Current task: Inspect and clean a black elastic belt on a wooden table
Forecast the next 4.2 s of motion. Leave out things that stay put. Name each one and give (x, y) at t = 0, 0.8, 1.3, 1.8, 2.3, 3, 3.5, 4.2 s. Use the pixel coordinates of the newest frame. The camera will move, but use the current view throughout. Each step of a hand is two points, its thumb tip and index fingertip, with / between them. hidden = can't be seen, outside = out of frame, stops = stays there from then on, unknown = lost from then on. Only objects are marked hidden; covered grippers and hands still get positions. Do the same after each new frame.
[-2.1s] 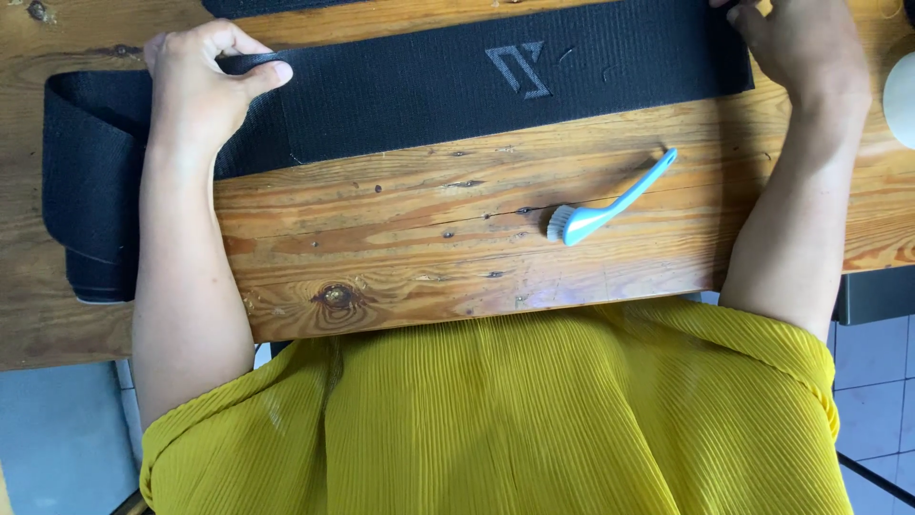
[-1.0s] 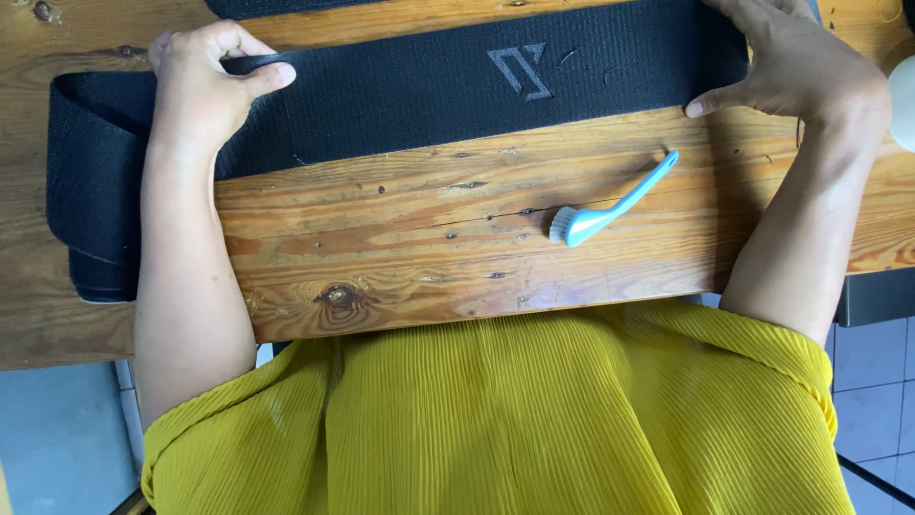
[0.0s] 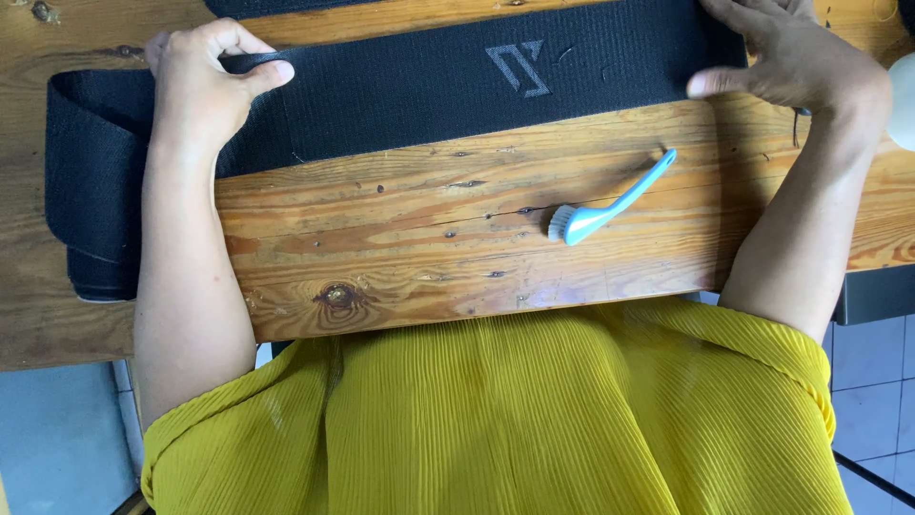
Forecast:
right hand: (696, 88)/(704, 0) (719, 41)/(773, 29) (720, 42)/(769, 33) (734, 32)/(790, 24) (735, 34)/(763, 17) (748, 35)/(762, 15) (763, 31)/(790, 8) (752, 33)/(770, 22)

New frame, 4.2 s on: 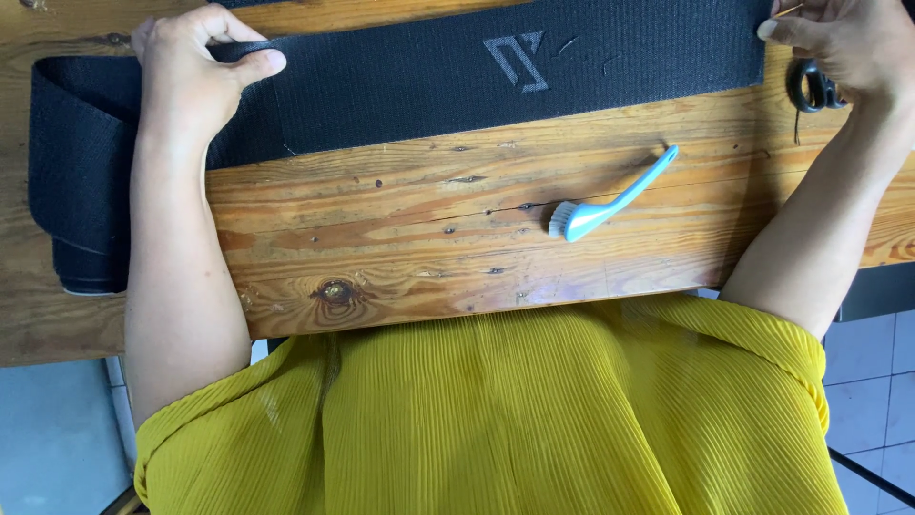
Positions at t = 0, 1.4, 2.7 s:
right hand: (758, 25)/(776, 14) (757, 21)/outside outside

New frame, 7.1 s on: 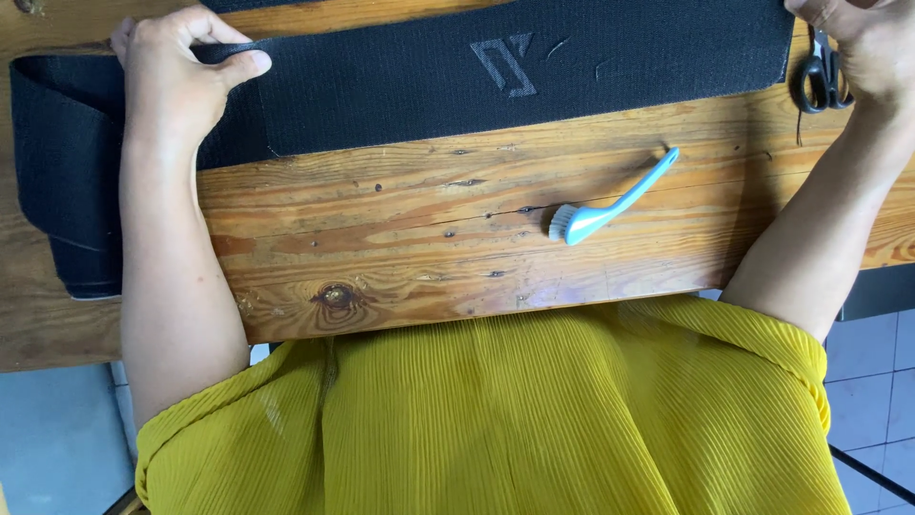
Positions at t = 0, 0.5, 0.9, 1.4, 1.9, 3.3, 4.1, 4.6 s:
left hand: (268, 59)/(250, 49) (266, 58)/(251, 49) (268, 56)/(252, 46) (269, 50)/(253, 41) (267, 48)/(251, 38) (269, 44)/(251, 34) stops

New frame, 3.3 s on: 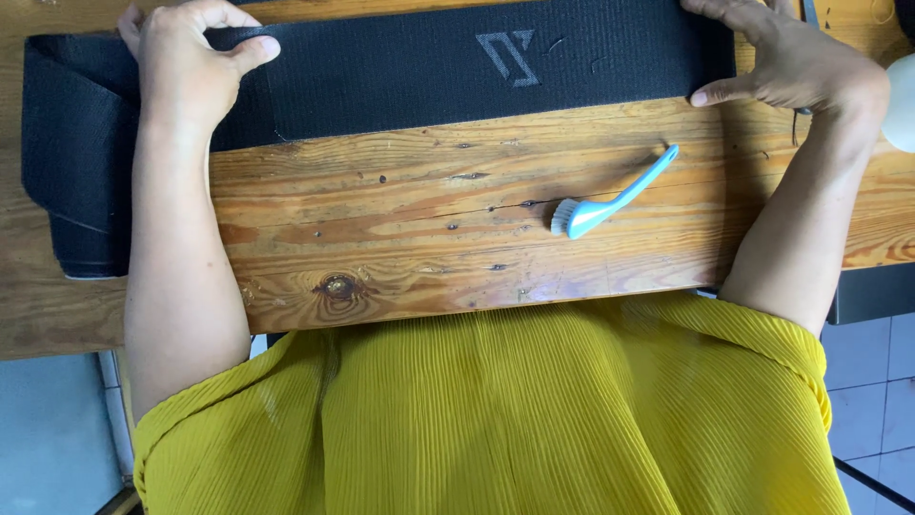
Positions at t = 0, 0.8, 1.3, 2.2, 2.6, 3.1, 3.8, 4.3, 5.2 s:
black elastic belt with logo: (390, 73) (389, 72) (390, 73) (388, 73) (387, 77) (404, 72) (445, 81) (489, 82) (475, 84)
right hand: (698, 105)/(689, 1) (703, 69)/outside unknown

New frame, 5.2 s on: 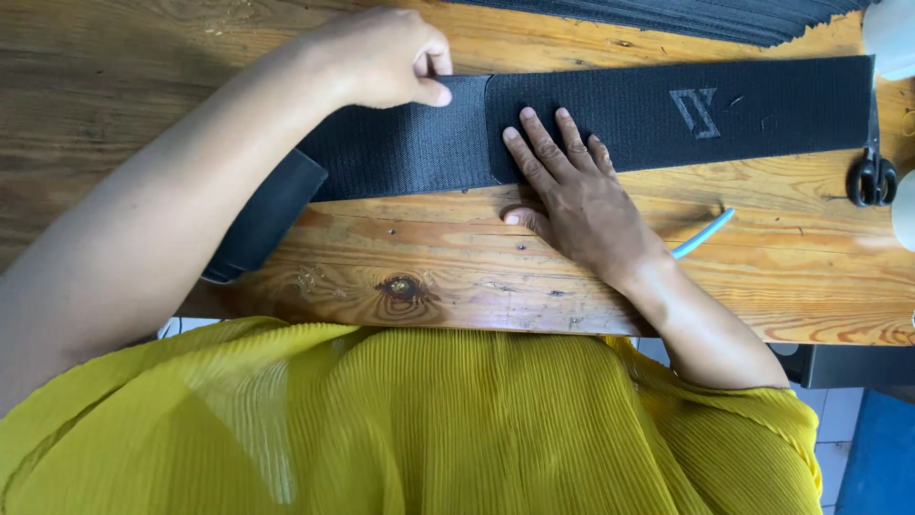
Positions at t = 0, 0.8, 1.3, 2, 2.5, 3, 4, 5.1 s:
left hand: (447, 100)/(442, 83) (128, 131)/(140, 34) unknown

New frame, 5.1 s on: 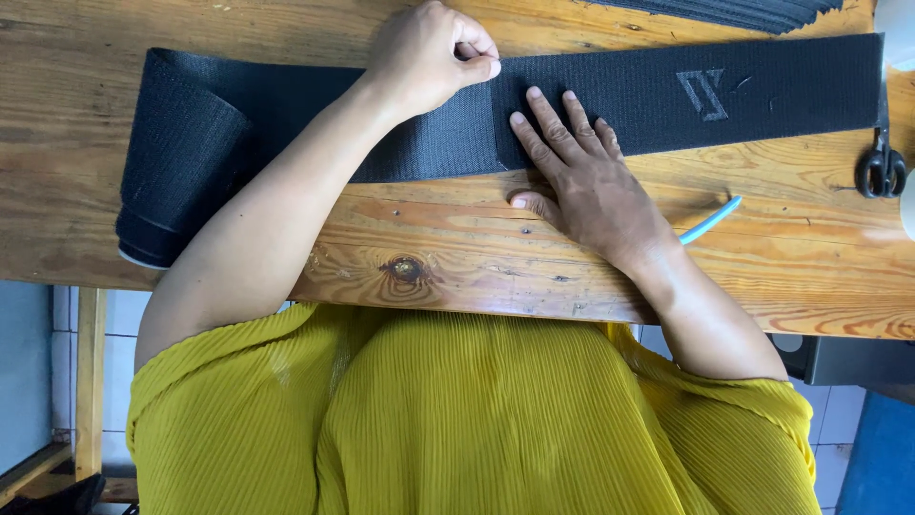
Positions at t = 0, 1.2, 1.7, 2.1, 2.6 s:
black-handled scissors: (881, 146) (881, 146) (880, 122) (868, 162) (858, 181)
right hand: (512, 203)/(513, 120) (652, 228)/(649, 186) (867, 164)/(868, 137) (871, 177)/(894, 172) (841, 204)/(866, 210)

